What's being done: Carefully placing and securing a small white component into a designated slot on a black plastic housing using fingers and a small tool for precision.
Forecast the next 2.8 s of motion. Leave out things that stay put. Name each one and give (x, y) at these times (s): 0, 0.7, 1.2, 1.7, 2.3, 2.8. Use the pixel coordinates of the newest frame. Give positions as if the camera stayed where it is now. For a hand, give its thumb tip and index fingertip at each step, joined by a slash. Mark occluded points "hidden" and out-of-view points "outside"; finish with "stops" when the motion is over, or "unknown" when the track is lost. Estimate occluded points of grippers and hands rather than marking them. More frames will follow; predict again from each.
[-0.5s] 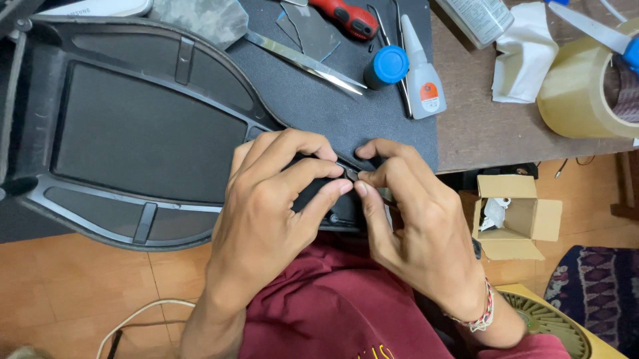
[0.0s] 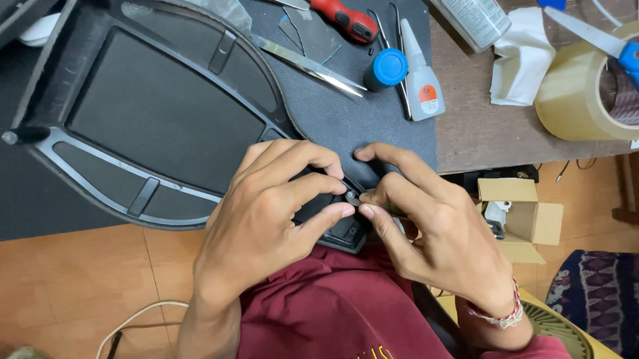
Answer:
black plastic housing: (170, 122) (166, 123) (165, 124) (168, 124) (182, 160) (173, 172)
small metal blade tool: (379, 205) (378, 205) (377, 205) (384, 209) (425, 202) (418, 219)
left hand: (352, 208)/(341, 196) (352, 201)/(340, 199) (348, 195)/(343, 200) (351, 205)/(340, 196) (356, 182)/(350, 195) (363, 207)/(325, 220)
right hand: (367, 203)/(376, 210) (366, 202)/(380, 208) (364, 199)/(380, 206) (371, 205)/(389, 214) (395, 186)/(403, 194) (389, 210)/(399, 210)

